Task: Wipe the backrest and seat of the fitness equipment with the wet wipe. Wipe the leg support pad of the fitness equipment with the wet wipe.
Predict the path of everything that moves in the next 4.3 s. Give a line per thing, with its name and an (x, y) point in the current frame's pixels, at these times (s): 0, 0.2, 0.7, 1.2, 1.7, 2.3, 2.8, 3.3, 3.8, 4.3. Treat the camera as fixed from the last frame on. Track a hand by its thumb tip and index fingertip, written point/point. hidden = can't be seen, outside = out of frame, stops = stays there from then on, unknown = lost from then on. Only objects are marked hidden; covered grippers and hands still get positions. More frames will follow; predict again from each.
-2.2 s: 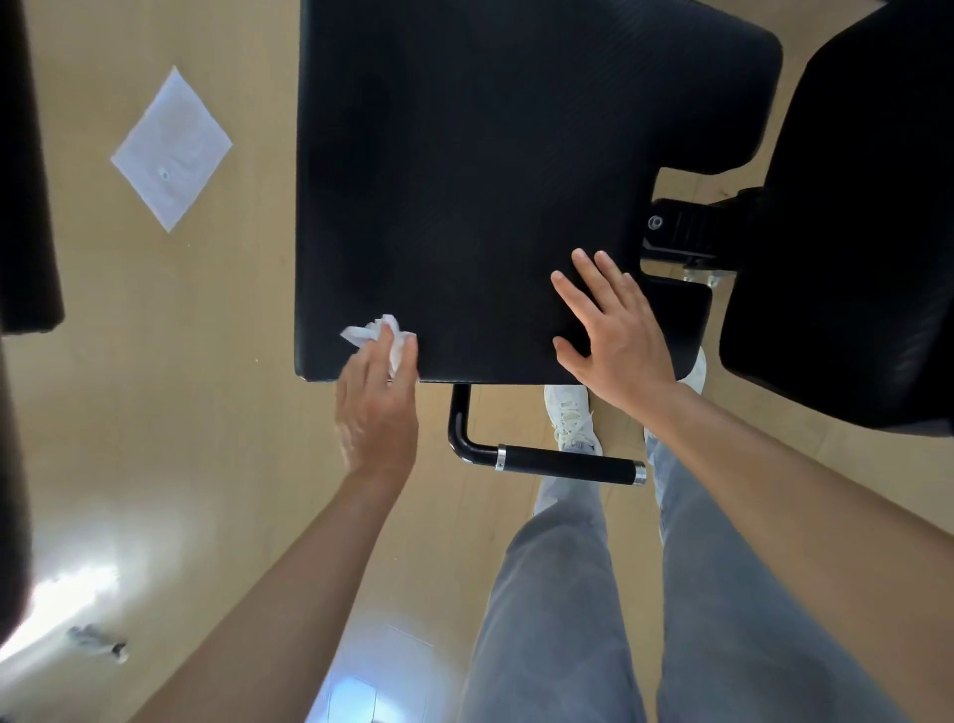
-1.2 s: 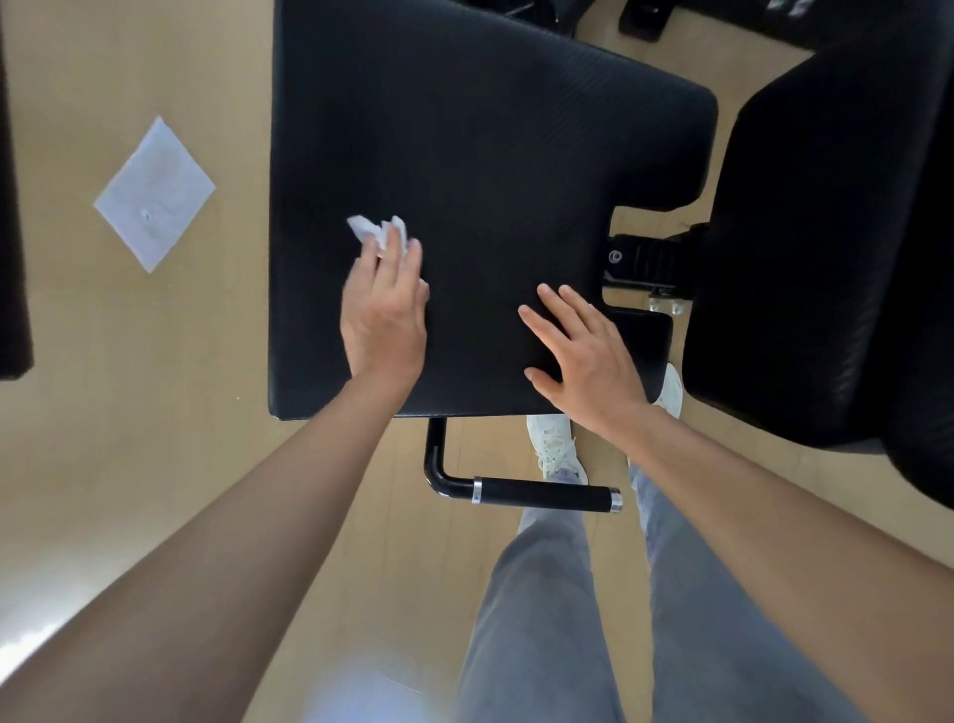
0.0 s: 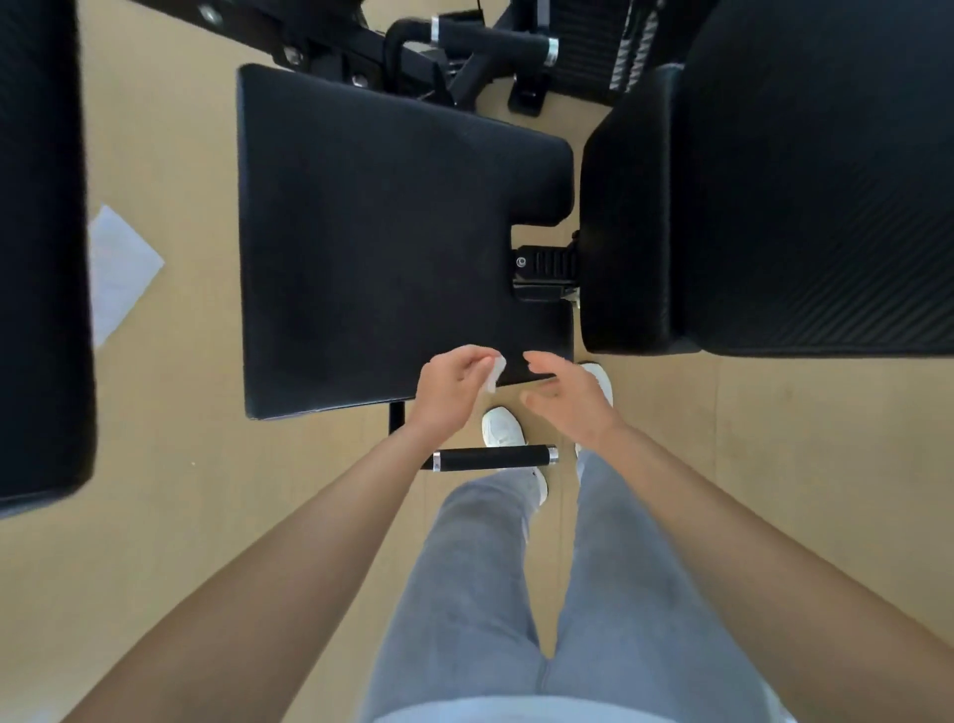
white wet wipe: (493, 371) (510, 372) (525, 467) (361, 637) outside outside outside outside outside outside
left hand: (488, 358)/(499, 357) (486, 345)/(505, 351) (505, 462)/(519, 459) (312, 653)/(344, 625) outside outside outside outside outside outside
right hand: (528, 395)/(528, 351) (511, 384)/(515, 341) (554, 474)/(551, 474) (350, 610)/(368, 511) outside/(36, 694) outside outside outside outside outside

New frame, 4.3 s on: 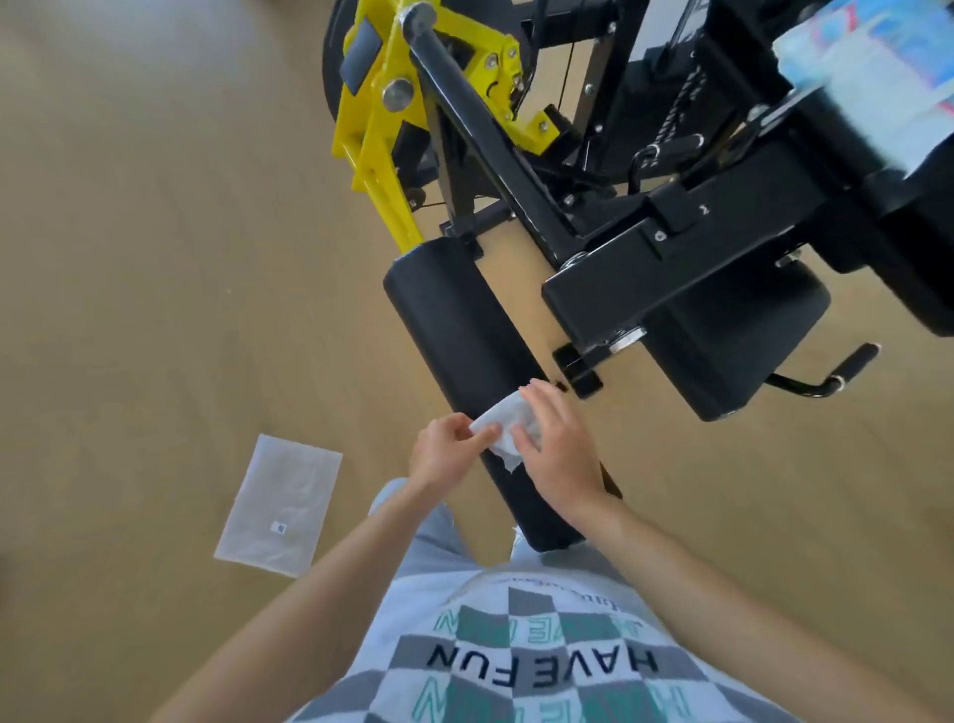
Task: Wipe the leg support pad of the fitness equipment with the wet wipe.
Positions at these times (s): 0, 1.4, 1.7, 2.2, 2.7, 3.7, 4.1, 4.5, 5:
white wet wipe: (508, 425) (563, 481) (567, 485) (530, 418) (469, 310) (433, 271) (478, 360) (564, 478) (486, 345)
left hand: (499, 422)/(475, 451) (436, 316)/(453, 283) (436, 317)/(454, 285) (421, 277)/(440, 245) (416, 265)/(441, 239) (414, 263)/(439, 240) (419, 263)/(439, 241) (452, 271)/(464, 237) (417, 281)/(442, 248)
right hand: (519, 425)/(527, 389) (554, 470)/(609, 483) (552, 484)/(583, 485) (501, 401)/(541, 406) (426, 312)/(462, 289) (393, 278)/(438, 249) (451, 363)/(505, 356) (541, 471)/(589, 491) (459, 350)/(507, 342)

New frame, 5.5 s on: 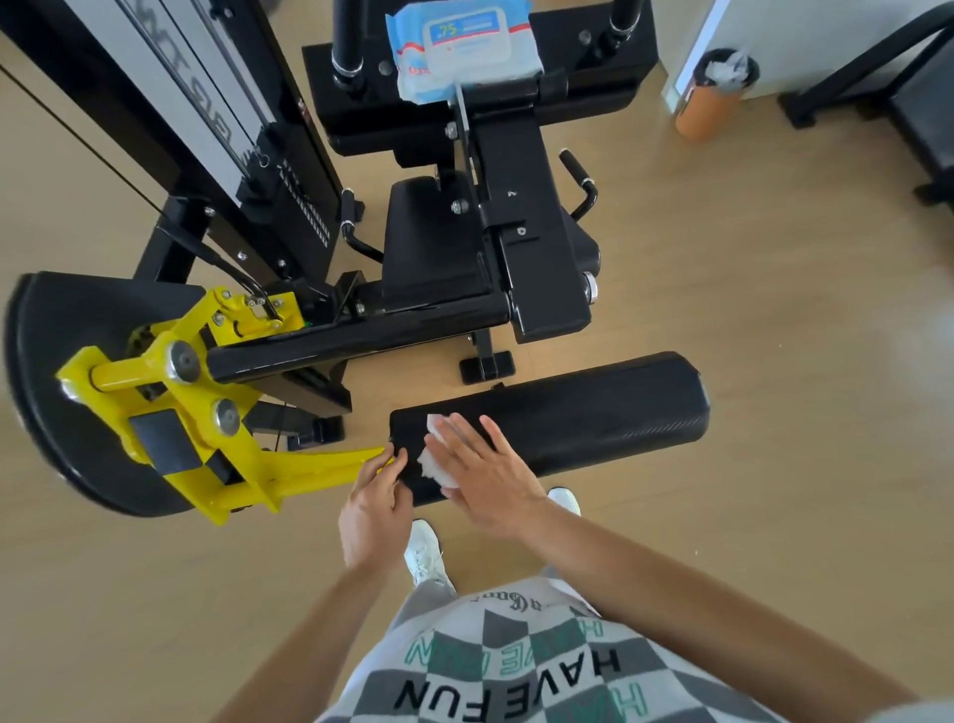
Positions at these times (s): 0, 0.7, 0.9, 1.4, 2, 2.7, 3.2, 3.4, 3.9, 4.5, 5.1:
white wet wipe: (438, 452) (526, 415) (528, 420) (493, 415) (463, 418) (456, 407) (432, 423) (489, 394) (465, 425) (541, 400) (684, 378)
left hand: (394, 488)/(403, 456) (464, 436)/(430, 408) (462, 436)/(429, 410) (419, 460)/(401, 426) (404, 489)/(391, 454) (407, 470)/(393, 457) (408, 468)/(395, 458) (408, 467)/(393, 459) (416, 476)/(392, 471) (482, 452)/(454, 411) (496, 450)/(460, 411)
right hand: (446, 484)/(433, 431) (529, 434)/(531, 383) (541, 438)/(536, 382) (506, 443)/(498, 391) (460, 423)/(460, 389) (470, 425)/(449, 388) (447, 444)/(426, 405) (498, 412)/(487, 377) (487, 458)/(461, 412) (546, 434)/(540, 386) (675, 409)/(683, 377)

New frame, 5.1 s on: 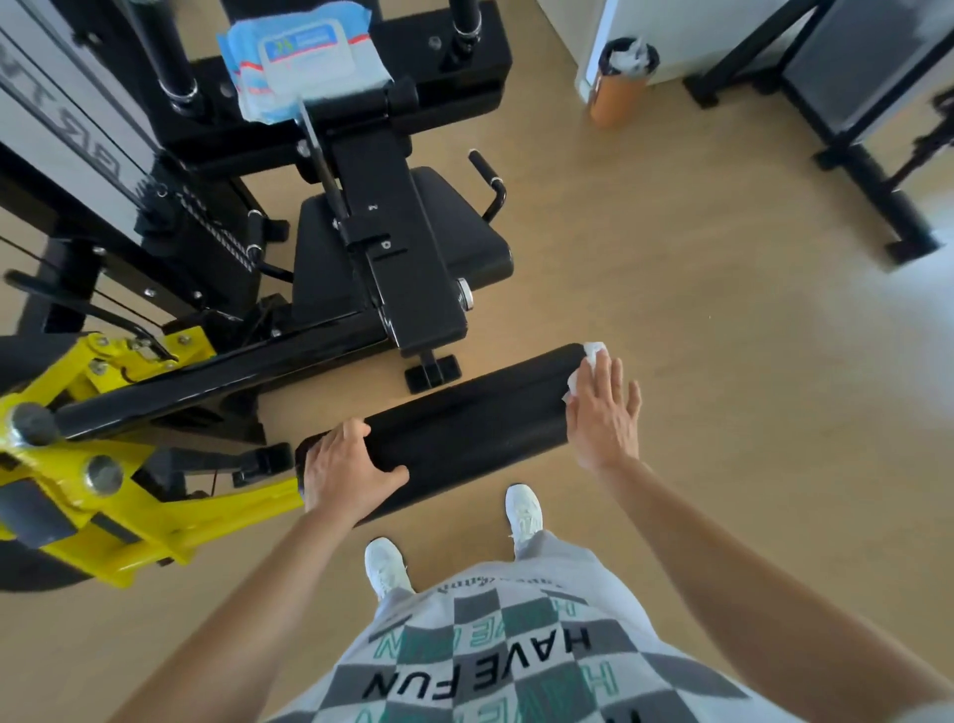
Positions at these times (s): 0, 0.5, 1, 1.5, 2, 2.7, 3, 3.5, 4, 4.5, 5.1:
white wet wipe: (586, 368) (560, 387) (486, 401) (573, 377) (473, 409) (497, 411) (448, 432) (410, 457) (477, 426) (343, 479) (377, 445)
left hand: (406, 466)/(366, 431) (405, 474)/(371, 433) (404, 460)/(375, 433) (404, 459)/(376, 432) (405, 461)/(376, 432) (343, 482)/(323, 452) (348, 503)/(321, 459) (345, 503)/(321, 459) (342, 512)/(323, 464) (302, 513)/(290, 470) (315, 564)/(313, 511)
right hand: (581, 400)/(586, 367) (557, 424)/(558, 386) (489, 443)/(478, 394) (577, 406)/(572, 369) (480, 452)/(466, 403) (507, 441)/(503, 394) (451, 474)/(451, 416) (406, 509)/(395, 453) (465, 469)/(465, 421) (344, 541)/(322, 486) (362, 497)/(360, 446)

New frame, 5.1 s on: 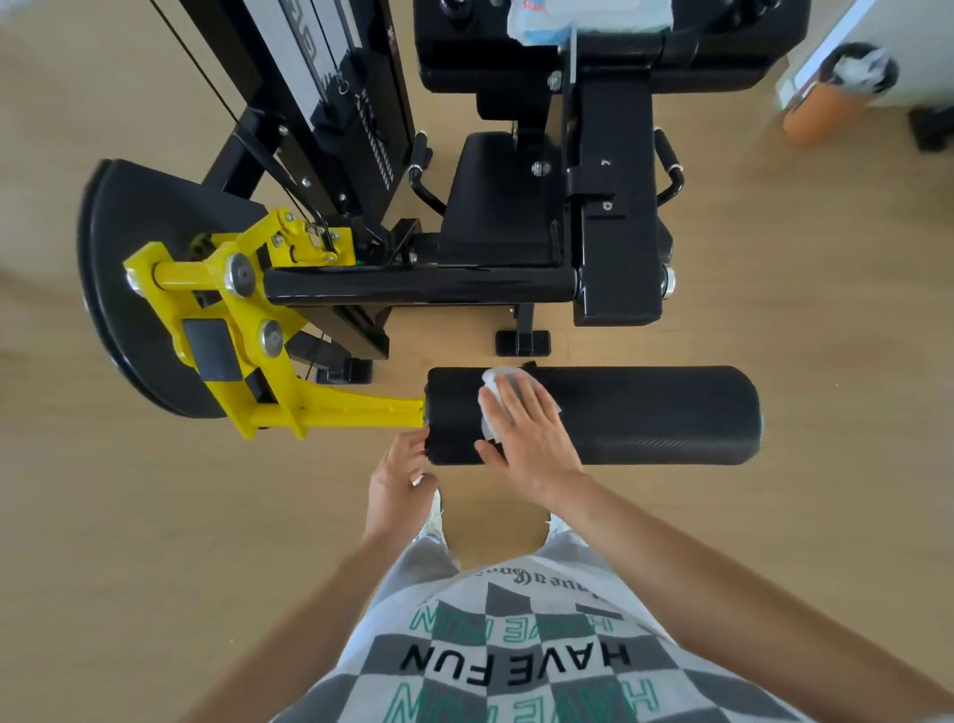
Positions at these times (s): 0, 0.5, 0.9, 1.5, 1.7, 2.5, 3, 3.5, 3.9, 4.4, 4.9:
white wet wipe: (507, 398) (533, 406) (533, 399) (690, 399) (629, 401) (660, 400) (736, 395) (640, 400) (731, 396) (582, 403) (545, 390)
left hand: (418, 485)/(431, 437) (415, 454)/(423, 430) (484, 435)/(468, 380) (508, 427)/(471, 386) (532, 427)/(503, 373) (515, 451)/(504, 416) (526, 435)/(497, 373) (529, 442)/(497, 374) (507, 446)/(490, 390) (490, 452)/(486, 396) (474, 468)/(477, 419)
right hand: (479, 441)/(488, 393) (524, 449)/(525, 399) (508, 444)/(516, 393) (664, 423)/(669, 394) (601, 437)/(607, 397) (640, 429)/(643, 391) (721, 420)/(728, 389) (623, 432)/(620, 395) (710, 422)/(716, 398) (571, 445)/(564, 402) (518, 436)/(522, 392)

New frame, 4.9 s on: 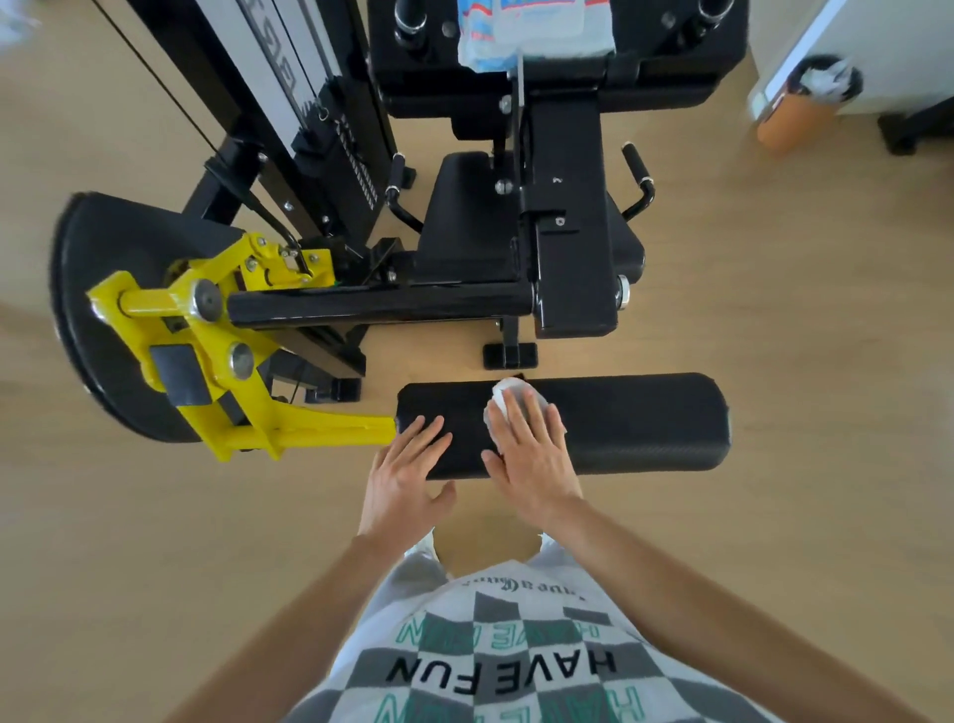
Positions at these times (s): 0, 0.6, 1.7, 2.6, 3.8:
white wet wipe: (514, 402) (503, 419) (416, 395) (445, 394) (567, 401)
left hand: (447, 483)/(448, 434) (500, 468)/(513, 429) (456, 447)/(434, 395) (494, 443)/(472, 395) (599, 469)/(585, 408)
right hand: (488, 449)/(492, 405) (549, 442)/(547, 399) (617, 453)/(653, 408) (614, 421)/(640, 384) (636, 456)/(649, 416)

